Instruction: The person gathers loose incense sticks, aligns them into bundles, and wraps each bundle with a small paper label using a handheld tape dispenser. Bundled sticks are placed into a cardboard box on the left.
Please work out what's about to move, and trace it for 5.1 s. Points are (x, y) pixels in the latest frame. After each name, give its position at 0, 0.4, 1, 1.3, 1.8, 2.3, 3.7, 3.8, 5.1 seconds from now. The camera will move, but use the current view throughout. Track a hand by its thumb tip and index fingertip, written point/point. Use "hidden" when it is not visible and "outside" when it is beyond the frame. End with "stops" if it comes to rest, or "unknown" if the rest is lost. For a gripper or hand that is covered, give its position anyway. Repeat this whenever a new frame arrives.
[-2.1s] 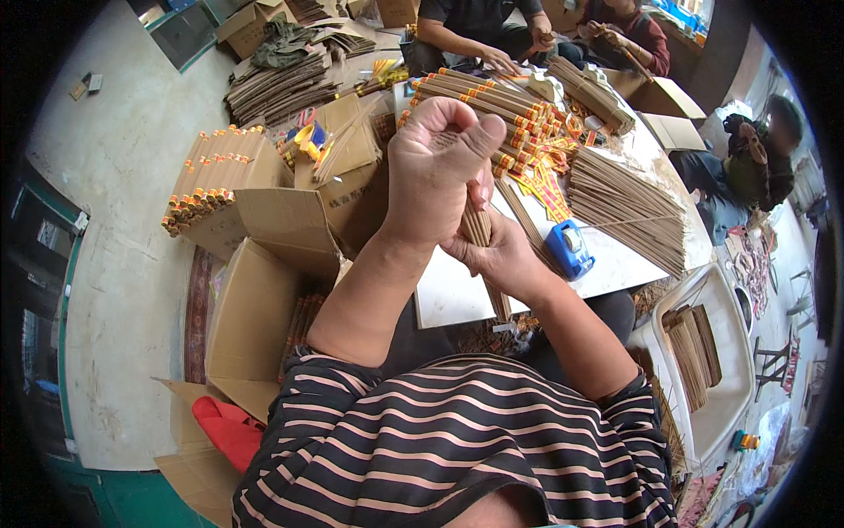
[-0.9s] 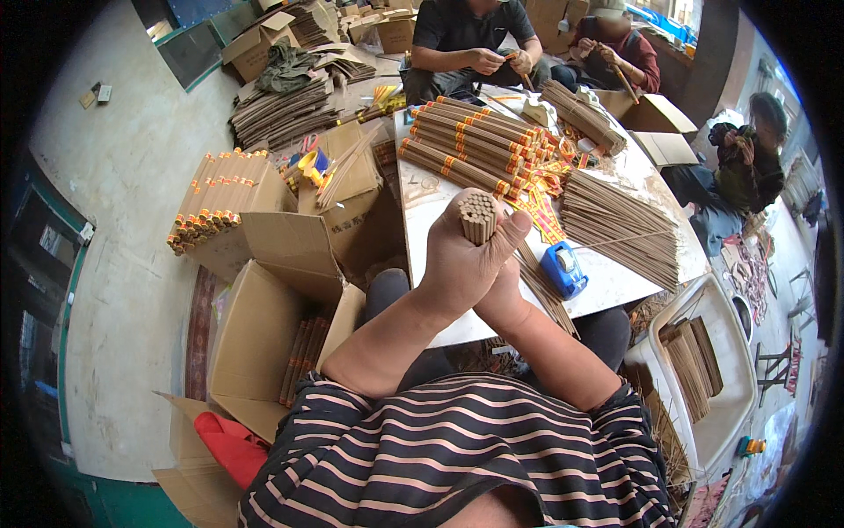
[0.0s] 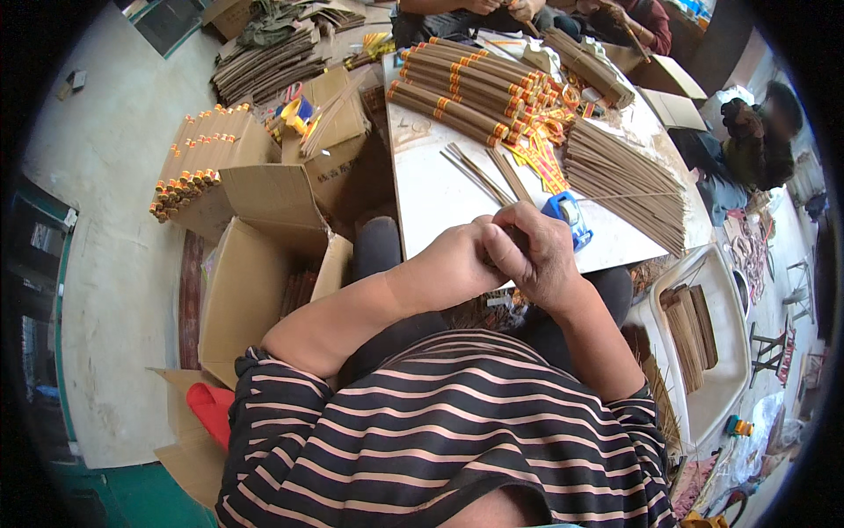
bundle of brown incense sticks: (491, 261) (414, 337) (437, 285) stops
left hand: (515, 272)/(517, 245) (497, 270)/(501, 289) (475, 256)/(476, 281) (462, 247)/(471, 273) stops
right hand: (486, 233)/(494, 225) (495, 247)/(496, 257) (547, 181)/(559, 176) (546, 187)/(554, 181) (553, 169)/(555, 170) (544, 178)/(551, 173) (543, 174)/(554, 169) (544, 174)/(554, 170) (544, 181)/(552, 182)

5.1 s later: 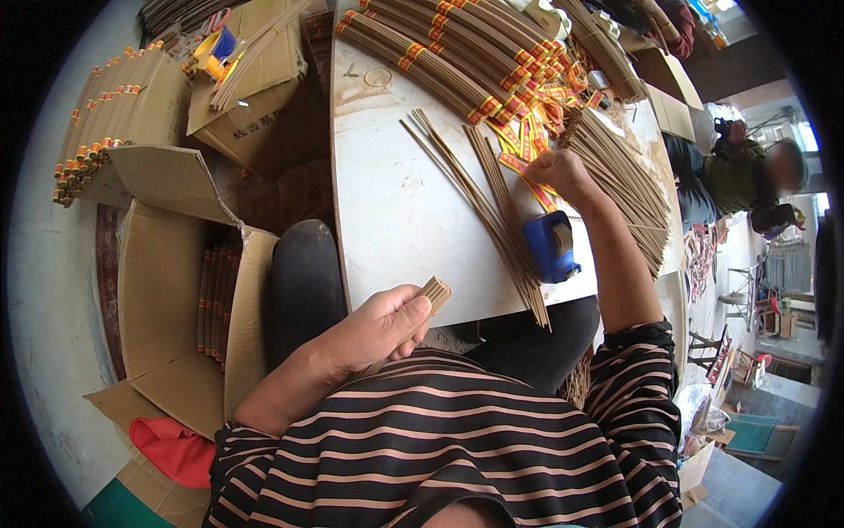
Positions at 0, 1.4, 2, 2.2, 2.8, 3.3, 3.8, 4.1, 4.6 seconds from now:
bundle of brown incense sticks: (386, 334) (385, 334) (385, 336) (384, 338) (387, 338) (386, 337) (388, 357) (391, 381) (399, 389)
red and yellow paper label: hidden hidden hidden hidden hidden (538, 160) (571, 212) (484, 368) (486, 366)
left hand: (429, 297)/(431, 322) (427, 297)/(432, 320) (427, 299)/(430, 322) (428, 301)/(430, 324) (430, 300)/(431, 325) (429, 301)/(429, 325) (435, 316)/(442, 333) (452, 338)/(463, 332) (464, 351)/(473, 330)
right hand: (527, 173)/(533, 174) (524, 175)/(539, 165) (530, 158)/(535, 157) (542, 164)/(547, 165) (567, 192)/(566, 189) (531, 171)/(542, 164) (559, 205)/(556, 203) (478, 355)/(473, 352) (481, 355)/(479, 351)

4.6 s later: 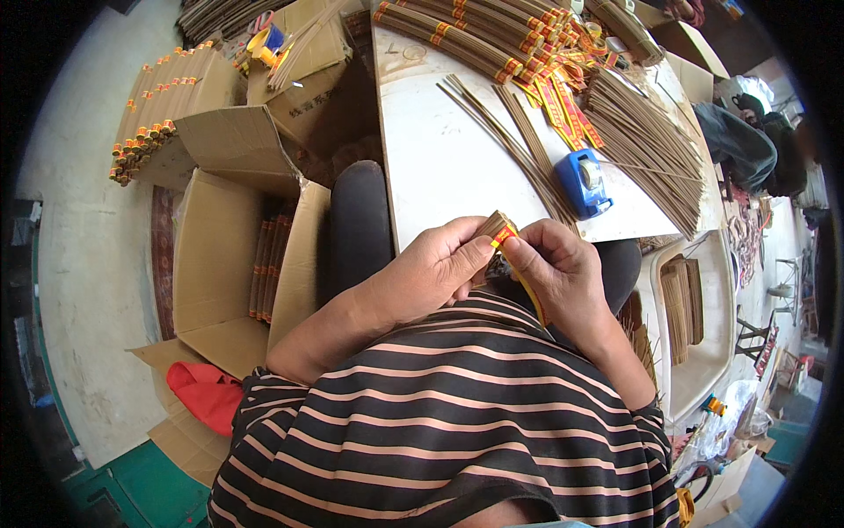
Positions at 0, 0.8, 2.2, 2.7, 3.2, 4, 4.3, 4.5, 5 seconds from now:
bundle of brown incense sticks: (433, 288) (435, 287) (453, 292) (463, 301) (468, 310) (470, 313) (469, 320) (466, 320) (456, 319)
red and yellow paper label: (517, 264) (518, 259) (516, 235) (527, 249) (530, 268) (536, 276) (537, 287) (537, 292) (530, 279)
left hand: (492, 239)/(504, 235) (495, 233)/(506, 258) (512, 247)/(510, 237) (516, 257)/(520, 222) (528, 275)/(499, 215) (534, 279)/(515, 229) (518, 268)/(513, 228) (512, 252)/(519, 235) (516, 256)/(538, 250)
right hand: (509, 245)/(510, 252) (506, 247)/(514, 261) (517, 255)/(519, 254) (525, 264)/(509, 247) (532, 290)/(521, 261) (536, 288)/(530, 270) (539, 293)/(530, 274) (543, 296)/(531, 279) (544, 308)/(533, 286)

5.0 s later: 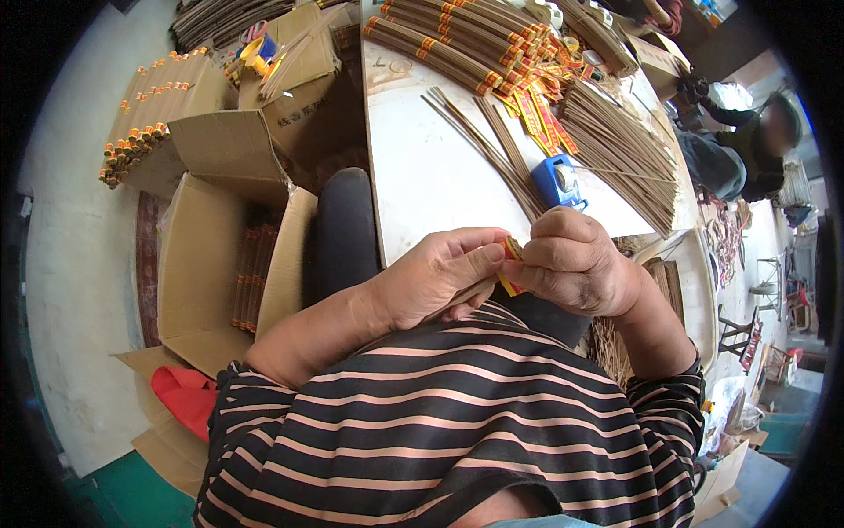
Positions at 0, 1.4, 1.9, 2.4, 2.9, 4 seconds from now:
bundle of brown incense sticks: (442, 306) (431, 304) (430, 305) (431, 310) (447, 314) (491, 210)
red and yellow paper label: (510, 267) (494, 239) (494, 242) (505, 244) (509, 261) (555, 138)
left hand: (497, 244)/(517, 243) (482, 227)/(495, 238) (478, 224)/(500, 242) (495, 236)/(508, 262) (508, 265)/(513, 286) (559, 130)/(558, 146)
right hand: (525, 293)/(513, 269) (497, 253)/(506, 250) (499, 253)/(506, 233) (503, 262)/(505, 232) (506, 291)/(513, 258) (575, 199)/(572, 203)

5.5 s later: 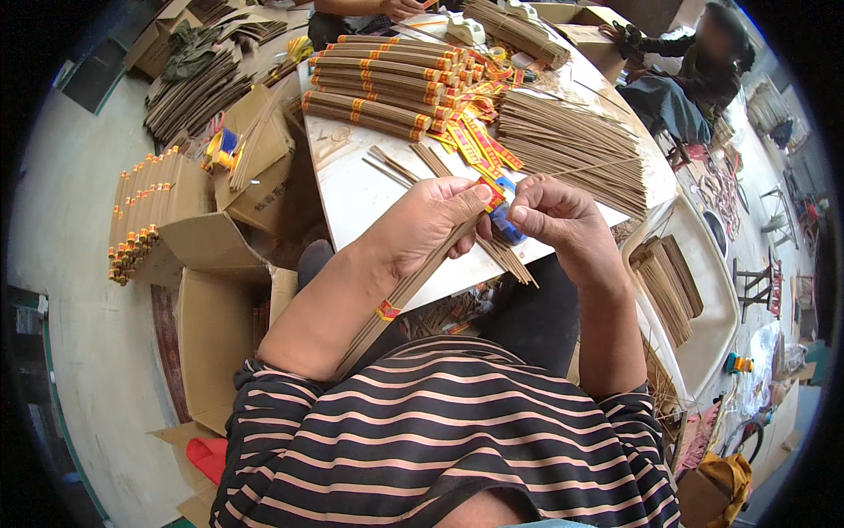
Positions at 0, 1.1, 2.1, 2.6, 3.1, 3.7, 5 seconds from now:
bundle of brown incense sticks: (406, 288) (393, 322) (398, 331) (405, 330) (400, 331) stops
red and yellow paper label: (491, 195) (469, 215) (465, 225) (465, 236) (453, 234) (460, 222) (459, 236)
piece of clear tape: (508, 197) (475, 215) hidden hidden hidden hidden hidden
left hand: (484, 185)/(492, 209) (460, 214)/(473, 239) (442, 211)/(473, 207) (438, 217)/(488, 201) (427, 214)/(478, 195) (439, 215)/(466, 196) (436, 205)/(475, 210)
right hand: (515, 212)/(518, 220) (476, 231)/(504, 225) (463, 239)/(479, 222) (471, 247)/(484, 234) (466, 239)/(463, 234) (469, 222)/(461, 201) (476, 237)/(471, 223)

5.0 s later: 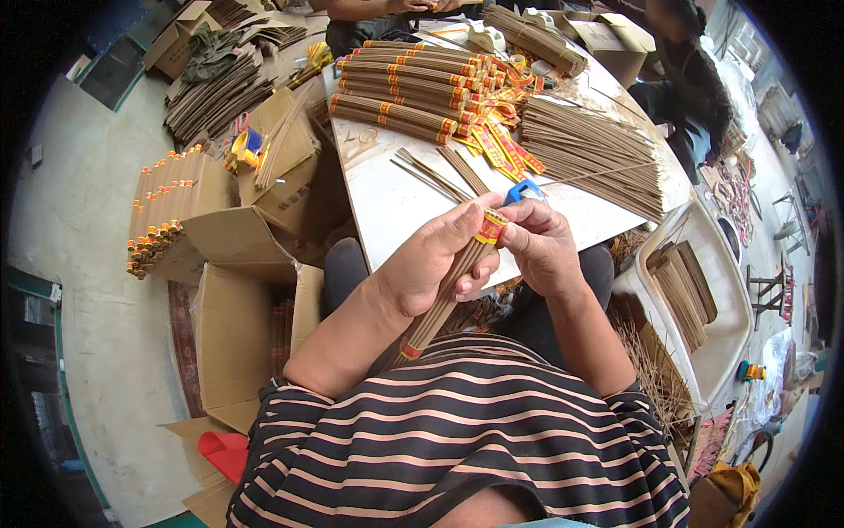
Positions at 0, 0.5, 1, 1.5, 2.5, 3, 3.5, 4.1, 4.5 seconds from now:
bundle of brown incense sticks: (431, 317) (429, 315) (343, 248) (480, 228) (421, 224) (407, 199) (425, 203) (403, 335) (416, 312)
red and yellow paper label: (491, 230) (488, 228) (293, 96) (313, 205) (482, 337) hidden hidden hidden hidden
left hand: (471, 199)/(505, 207) (466, 194)/(511, 204) (327, 98)/(363, 94) (329, 174)/(352, 176) (390, 109)/(381, 113) (421, 171)/(385, 113) (462, 185)/(434, 181) (479, 297)/(483, 281) (452, 266)/(465, 290)
right hand: (506, 231)/(502, 218) (503, 235)/(490, 216) (488, 237)/(471, 239) (520, 256)/(498, 190) (406, 244)/(428, 248) (393, 239)/(399, 208) (396, 262)/(386, 211) (454, 260)/(464, 258) (477, 212)/(480, 226)

